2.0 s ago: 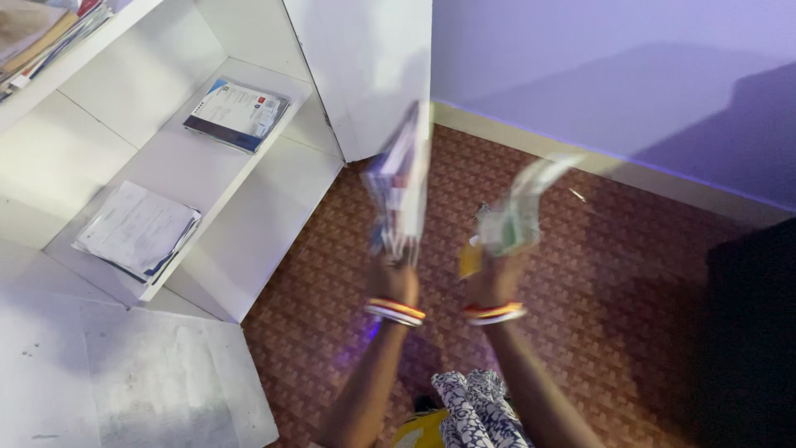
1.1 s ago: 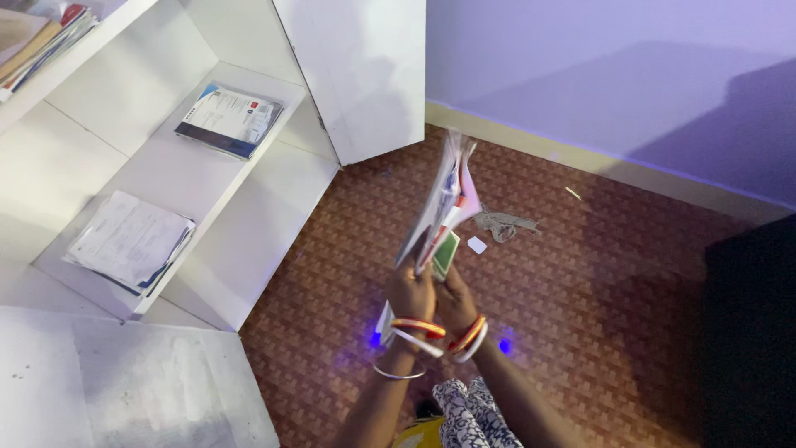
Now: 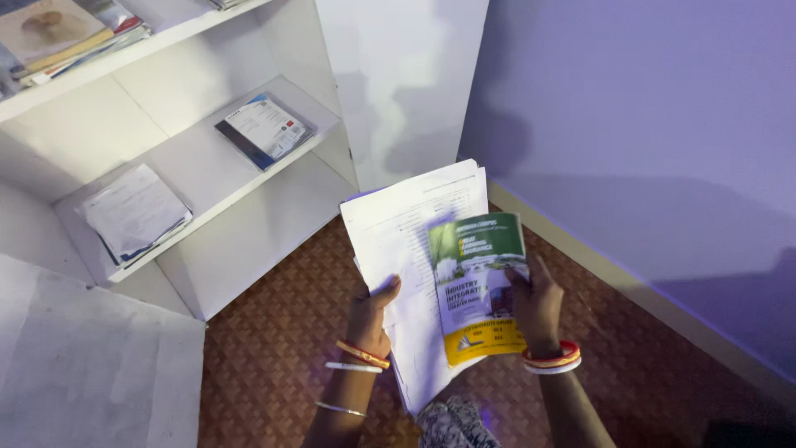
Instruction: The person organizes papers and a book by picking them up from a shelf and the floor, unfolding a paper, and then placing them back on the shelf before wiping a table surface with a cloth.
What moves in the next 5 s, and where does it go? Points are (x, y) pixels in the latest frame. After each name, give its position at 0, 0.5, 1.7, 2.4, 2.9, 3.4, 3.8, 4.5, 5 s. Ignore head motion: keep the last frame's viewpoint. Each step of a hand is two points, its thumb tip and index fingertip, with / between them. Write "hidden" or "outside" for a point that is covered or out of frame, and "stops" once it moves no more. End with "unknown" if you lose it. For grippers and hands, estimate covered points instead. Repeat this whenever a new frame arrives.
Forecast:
stack of white papers: (417, 268) (442, 278) (297, 220) (254, 216) (251, 203) (239, 178) (231, 226) (214, 264) (222, 267)
green and yellow brochure: (480, 286) (469, 283) (318, 221) (272, 203) (269, 193) (259, 170) (246, 211) (227, 249) (229, 265)
left hand: (397, 276)/(392, 258) (410, 277)/(410, 266) (246, 268)/(251, 251) (168, 257)/(199, 231) (212, 258)/(226, 249) (208, 296)/(212, 289) (232, 263)/(230, 257) (214, 287)/(203, 285) (219, 280)/(208, 276)
right hand: (509, 272)/(511, 255) (490, 255)/(495, 251) (332, 201)/(327, 179) (266, 180)/(247, 159) (263, 168)/(241, 151) (253, 150)/(234, 130) (226, 194)/(212, 173) (218, 257)/(185, 222) (221, 272)/(194, 251)

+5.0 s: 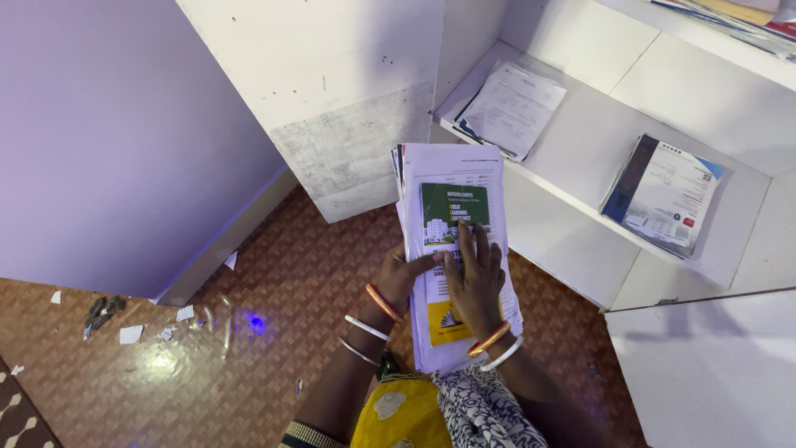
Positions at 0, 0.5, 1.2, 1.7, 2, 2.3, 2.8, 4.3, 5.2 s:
stack of white papers: (454, 255) (465, 272) (511, 307) (527, 294) (508, 259) (497, 225) (482, 213) (514, 131) (522, 123)
green and yellow brochure: (458, 261) (467, 278) (513, 301) (531, 289) (509, 253) (496, 214) (478, 200) (508, 122) (513, 115)
left hand: (439, 258)/(442, 244) (442, 271)/(445, 257) (487, 281)/(486, 270) (512, 268)/(499, 243) (487, 237)/(478, 208) (467, 220)/(463, 195) (447, 205)/(445, 199) (468, 128)/(469, 112) (439, 183)/(432, 166)
right hand: (449, 255)/(466, 221) (491, 246)/(504, 221) (572, 333)/(571, 294) (584, 317)/(594, 279) (560, 277)/(572, 247) (534, 239)/(544, 218) (509, 247)/(526, 221) (524, 154)/(541, 140) (454, 191)/(446, 177)

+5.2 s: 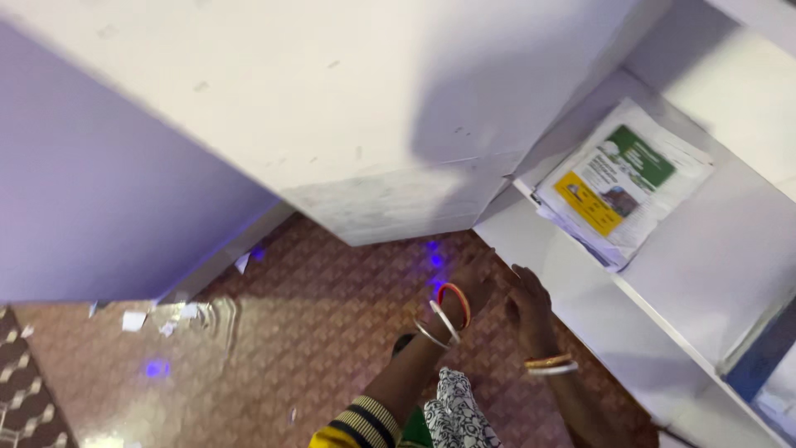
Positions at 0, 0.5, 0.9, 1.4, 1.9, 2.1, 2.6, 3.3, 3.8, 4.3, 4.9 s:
left hand: (492, 283)/(488, 254) (360, 445)/(353, 425) outside outside outside outside outside outside outside outside outside
right hand: (511, 304)/(504, 283) (392, 414)/(377, 409) (249, 444)/(234, 446) outside outside outside outside outside outside outside outside

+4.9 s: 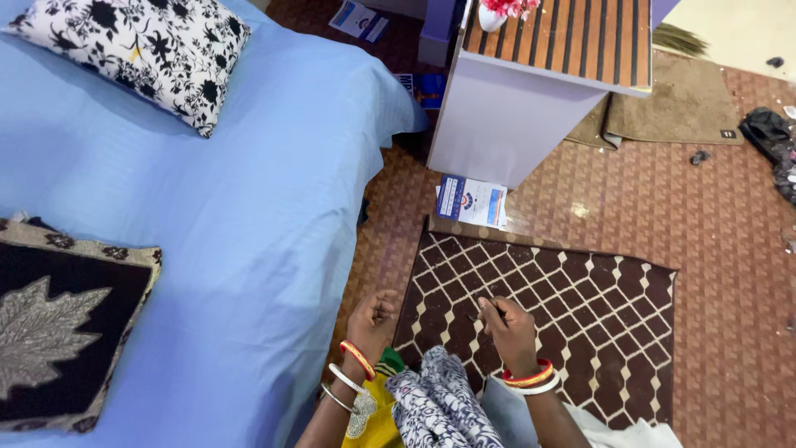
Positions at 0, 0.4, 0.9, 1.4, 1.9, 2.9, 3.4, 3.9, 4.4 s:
left hand: (395, 319)/(396, 294) (386, 197)/(386, 180) (366, 89)/(362, 79) (382, 15)/(378, 6) outside outside outside outside outside
right hand: (483, 302)/(482, 318) (462, 180)/(463, 187) (415, 78)/(417, 81) outside outside outside outside outside outside

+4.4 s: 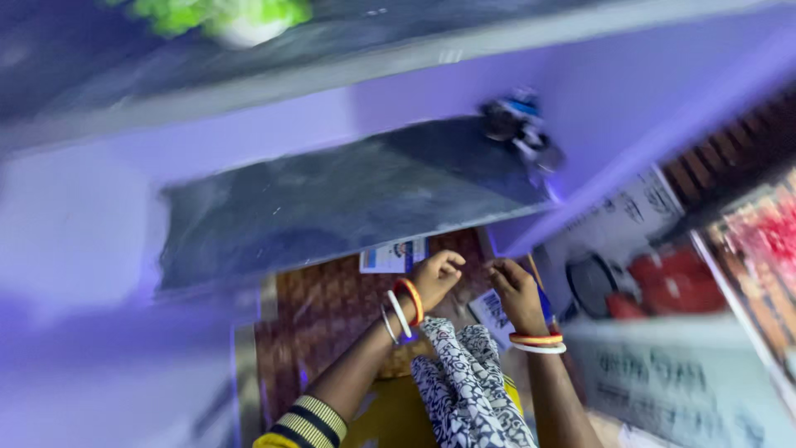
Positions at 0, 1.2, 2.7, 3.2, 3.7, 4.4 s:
MBA booklet: (500, 314) (500, 314) (501, 304) (474, 303) (469, 287) (470, 281)
blue and white leaflet with gear logo: (392, 255) (392, 255) (392, 255) (392, 255) (392, 255) (397, 234)
left hand: (457, 276)/(459, 264) (472, 281)/(475, 275) (487, 304)/(488, 306) (470, 291)/(473, 294) (441, 282)/(442, 279) (383, 255)/(373, 234)
right hand: (491, 273)/(485, 269) (499, 324)/(499, 323) (504, 342)/(508, 346) (477, 320)/(483, 316) (472, 306)/(486, 305) (418, 261)/(430, 255)

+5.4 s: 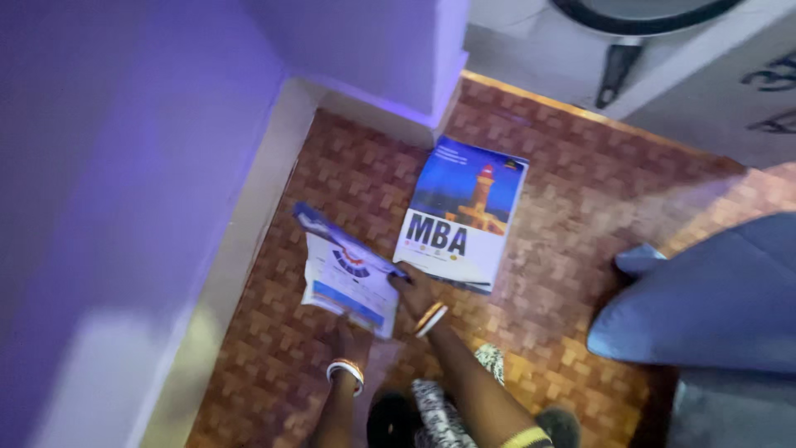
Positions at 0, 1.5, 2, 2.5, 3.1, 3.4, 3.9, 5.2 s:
blue and white leaflet with gear logo: (350, 270) hidden hidden hidden hidden hidden hidden outside

